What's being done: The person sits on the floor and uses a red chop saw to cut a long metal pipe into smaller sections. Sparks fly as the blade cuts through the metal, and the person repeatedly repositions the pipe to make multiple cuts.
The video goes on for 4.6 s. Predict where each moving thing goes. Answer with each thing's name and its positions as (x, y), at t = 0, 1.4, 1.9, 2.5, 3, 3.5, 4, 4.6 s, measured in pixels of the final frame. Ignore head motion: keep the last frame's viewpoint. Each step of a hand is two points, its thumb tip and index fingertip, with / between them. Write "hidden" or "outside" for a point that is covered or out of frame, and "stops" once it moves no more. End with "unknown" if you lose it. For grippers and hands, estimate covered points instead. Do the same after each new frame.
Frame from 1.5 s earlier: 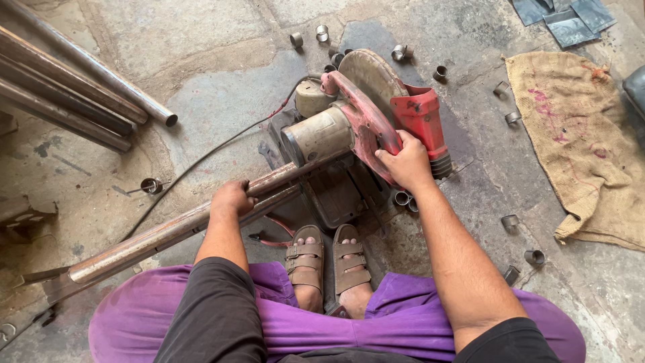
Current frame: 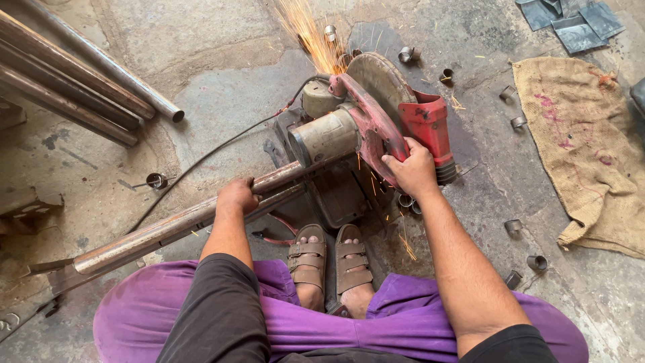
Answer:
red chop saw: (370, 130) (371, 131) (372, 132) (372, 133) (372, 135) (372, 137) (366, 117) (364, 84)
left hand: (260, 199)/(253, 182) (259, 199)/(253, 180) (259, 199)/(253, 182) (260, 198)/(253, 184) (260, 199)/(252, 183) (261, 199)/(253, 184) (258, 199)/(250, 182) (239, 199)/(238, 181)
right hand: (384, 157)/(393, 145) (383, 161)/(391, 147) (384, 164)/(390, 149) (384, 167)/(390, 153) (384, 170)/(390, 158) (384, 175)/(390, 160) (379, 139)/(389, 125) (370, 66)/(376, 66)

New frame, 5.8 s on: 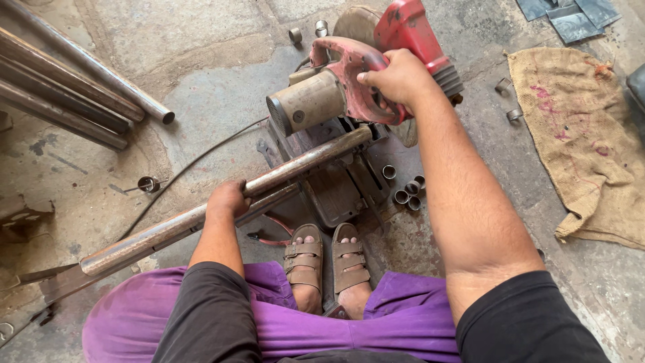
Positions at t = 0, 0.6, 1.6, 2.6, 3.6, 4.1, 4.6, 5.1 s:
red chop saw: (355, 93) (359, 122) (363, 128) (364, 129) (365, 133) stops
right hand: (361, 80)/(368, 78) (372, 139)/(384, 130) (375, 154)/(387, 144) (376, 157)/(384, 144) (379, 161)/(387, 150) (379, 164)/(386, 151) (378, 167)/(385, 154) (379, 170)/(386, 158)

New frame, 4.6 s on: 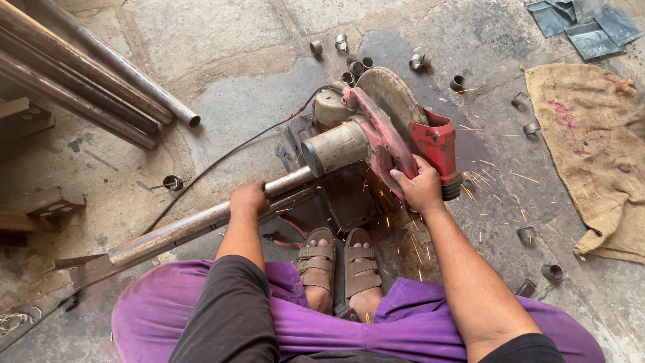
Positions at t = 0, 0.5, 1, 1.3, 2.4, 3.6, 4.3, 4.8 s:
red chop saw: (380, 140) (380, 142) (381, 143) (381, 144) (374, 97) (372, 99) (372, 101) (369, 103)
left hand: (262, 201)/(263, 190) (261, 199)/(263, 190) (261, 200)/(263, 189) (262, 200)/(264, 190) (261, 197)/(258, 181) (251, 196)/(252, 181) stops
right hand: (393, 172)/(400, 159) (393, 175)/(401, 162) (393, 177)/(400, 164) (393, 179)/(402, 166) (380, 94)/(389, 92) (380, 95)/(391, 96) (381, 98)/(391, 100) (380, 101)/(390, 104)

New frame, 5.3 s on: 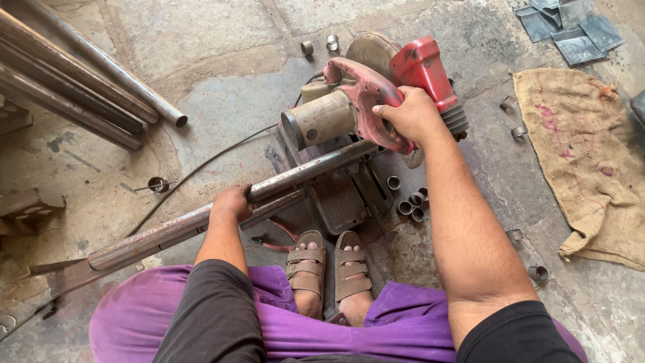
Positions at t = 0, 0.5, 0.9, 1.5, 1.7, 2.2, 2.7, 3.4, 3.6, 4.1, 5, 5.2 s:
red chop saw: (365, 108) (367, 120) (372, 128) (374, 130) (375, 131) (375, 131) (375, 131) (375, 132) (375, 132) stops
right hand: (374, 110)/(385, 110) (380, 138)/(392, 131) (383, 154)/(395, 144) (385, 158)/(396, 147) (386, 158)/(396, 146) (387, 159)/(396, 147) (387, 159)/(396, 148) (387, 161)/(395, 149) (387, 162)/(395, 150) (387, 164)/(395, 152) (388, 170)/(395, 157) (387, 171)/(394, 159)

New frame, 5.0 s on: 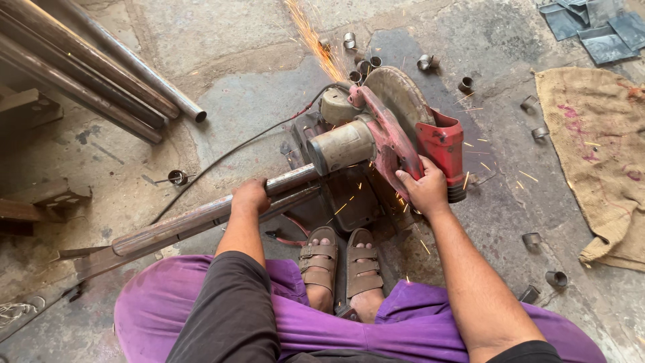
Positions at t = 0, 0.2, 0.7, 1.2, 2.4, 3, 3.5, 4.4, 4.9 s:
long metal pipe: (250, 195) (250, 195) (248, 196) (243, 196) (255, 183) (237, 185) (258, 180) (273, 167) (252, 184)
red chop saw: (385, 138) (384, 139) (385, 142) (385, 117) (387, 91) (387, 79) (384, 74) (390, 76) (391, 79)
left hand: (268, 201)/(266, 183) (267, 201)/(264, 185) (268, 201)/(264, 184) (262, 202)/(260, 184) (266, 191)/(277, 174) (257, 182)/(261, 157) (294, 155)/(297, 134) (325, 142)/(322, 132) (271, 185)/(277, 160)
right hand: (398, 173)/(407, 160) (398, 173)/(406, 162) (397, 179)/(406, 167) (395, 134)/(403, 123) (391, 72)/(396, 75) (384, 49)/(397, 51) (384, 38)/(397, 40) stops

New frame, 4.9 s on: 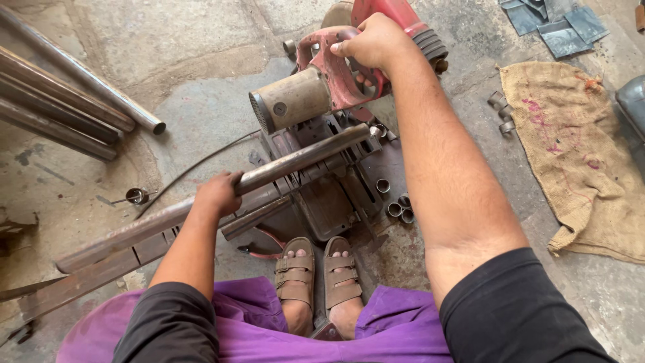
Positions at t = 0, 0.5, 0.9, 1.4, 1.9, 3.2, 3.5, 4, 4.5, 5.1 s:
long metal pipe: (216, 198) (221, 208) (220, 210) (225, 208) (237, 200) (223, 206) stops
red chop saw: (342, 87) (337, 90) (337, 93) (335, 93) (342, 108) (343, 130) (344, 133) stops
left hand: (236, 198)/(242, 173) (236, 211)/(237, 188) (234, 212)/(238, 189) (234, 216)/(237, 198) (251, 210)/(243, 188) (245, 208)/(236, 191) stops
right hand: (334, 50)/(348, 53) (334, 56)/(347, 58) (341, 64)/(349, 70) (341, 69)/(351, 72) (352, 102)/(359, 100) (354, 152)/(368, 144) (355, 157)/(367, 148) (356, 163)/(366, 153) stops

